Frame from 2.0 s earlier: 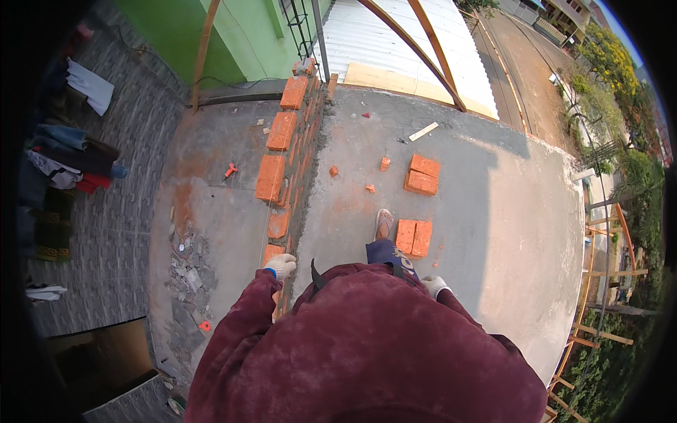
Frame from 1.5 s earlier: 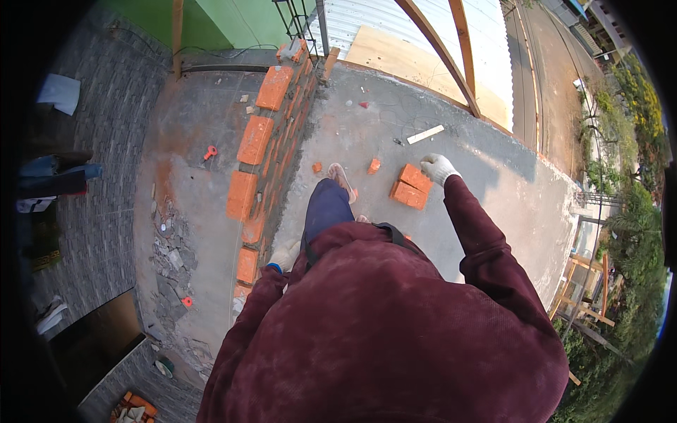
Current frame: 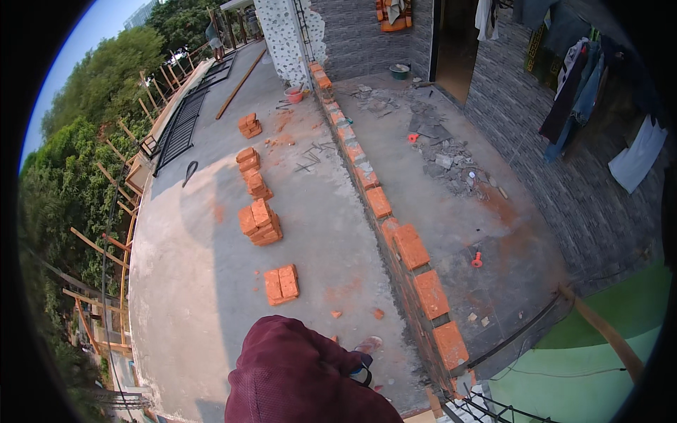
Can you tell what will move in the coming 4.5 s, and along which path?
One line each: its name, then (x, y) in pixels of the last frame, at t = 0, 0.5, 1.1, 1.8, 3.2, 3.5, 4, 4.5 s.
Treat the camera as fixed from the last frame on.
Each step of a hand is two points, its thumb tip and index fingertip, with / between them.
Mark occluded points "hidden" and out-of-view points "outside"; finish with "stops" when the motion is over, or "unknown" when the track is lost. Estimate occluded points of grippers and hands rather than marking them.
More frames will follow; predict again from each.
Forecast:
left hand: (370, 377)/(374, 374) (383, 361)/(384, 358) (378, 347)/(378, 342) (394, 383)/(398, 383) outside outside outside outside
right hand: (406, 384)/(406, 381) (404, 374)/(403, 372) (386, 376)/(385, 374) (378, 394)/(380, 390) outside outside outside outside

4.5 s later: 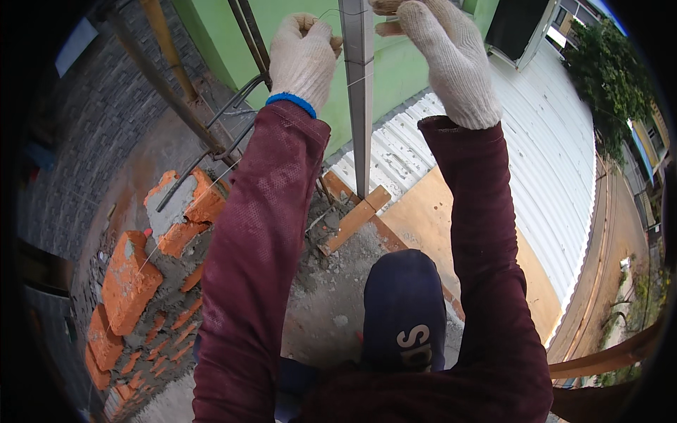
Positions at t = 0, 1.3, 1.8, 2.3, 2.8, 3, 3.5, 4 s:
thin white string line: (164, 239) (164, 239) (147, 173) (148, 160) (134, 182) (118, 140) (159, 121) (162, 102)
thin metal tie wire: (344, 12) (323, 3) outside outside (388, 5) (410, 48) outside (443, 45)
left hand: (327, 25)/(326, 25) (335, 11)/(333, 16) outside outside outside outside (442, 281)/(455, 265) (352, 179)/(359, 171)
right hand: (395, 19)/(387, 6) outside (388, 17)/(375, 7) (376, 10)/(373, 5) (437, 10)/(442, 28) (458, 5)/(471, 27) outside outside

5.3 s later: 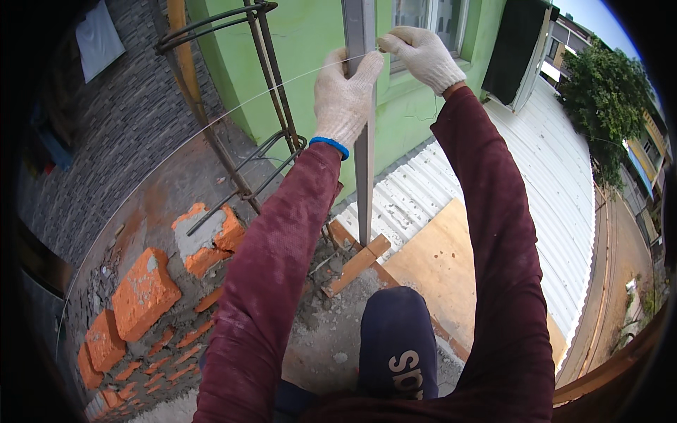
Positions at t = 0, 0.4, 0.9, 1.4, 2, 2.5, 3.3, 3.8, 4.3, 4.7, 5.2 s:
thin white string line: (212, 124) (209, 122) (207, 127) (196, 138) (178, 157) (169, 165) (187, 150) (179, 164) (164, 160) (102, 229) (90, 245)
thin metal tie wire: (428, 93) (425, 88) hidden hidden (334, 29) (354, 36) (376, 46) (369, 48) (372, 39) hidden hidden
left hand: (379, 58)/(357, 55) (345, 55)/(356, 47) (346, 42)/(371, 42) (346, 52)/(361, 45) (352, 53)/(359, 42) (357, 49)/(366, 41) (358, 45)/(368, 45) (354, 46)/(365, 44) (359, 40)/(362, 28) (369, 39)/(364, 26) (376, 40)/(376, 31)
right hand: (381, 40)/(382, 41) (375, 36)/(375, 41) (360, 38)/(364, 45) (336, 39)/(347, 29) (349, 6)/outside (354, 29)/(346, 32) (385, 35)/(385, 30) (371, 33)/(368, 21) (367, 21)/(343, 5) (354, 4)/(354, 5) (397, 8)/(400, 13)

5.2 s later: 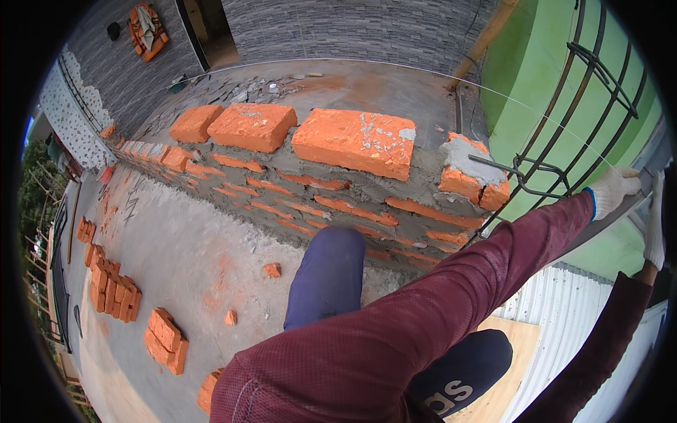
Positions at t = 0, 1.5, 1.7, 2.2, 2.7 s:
thin white string line: (328, 59) (482, 89) (438, 74) stops
left hand: (633, 183)/(634, 174) (539, 321)/(540, 320) (450, 357)/(449, 357) (400, 357)/(404, 355) (354, 385)/(356, 380)
right hand: (653, 176)/(651, 179) (634, 201)/(642, 189) (602, 167)/(609, 147) (620, 195)/(622, 175) (409, 79)/(404, 41)

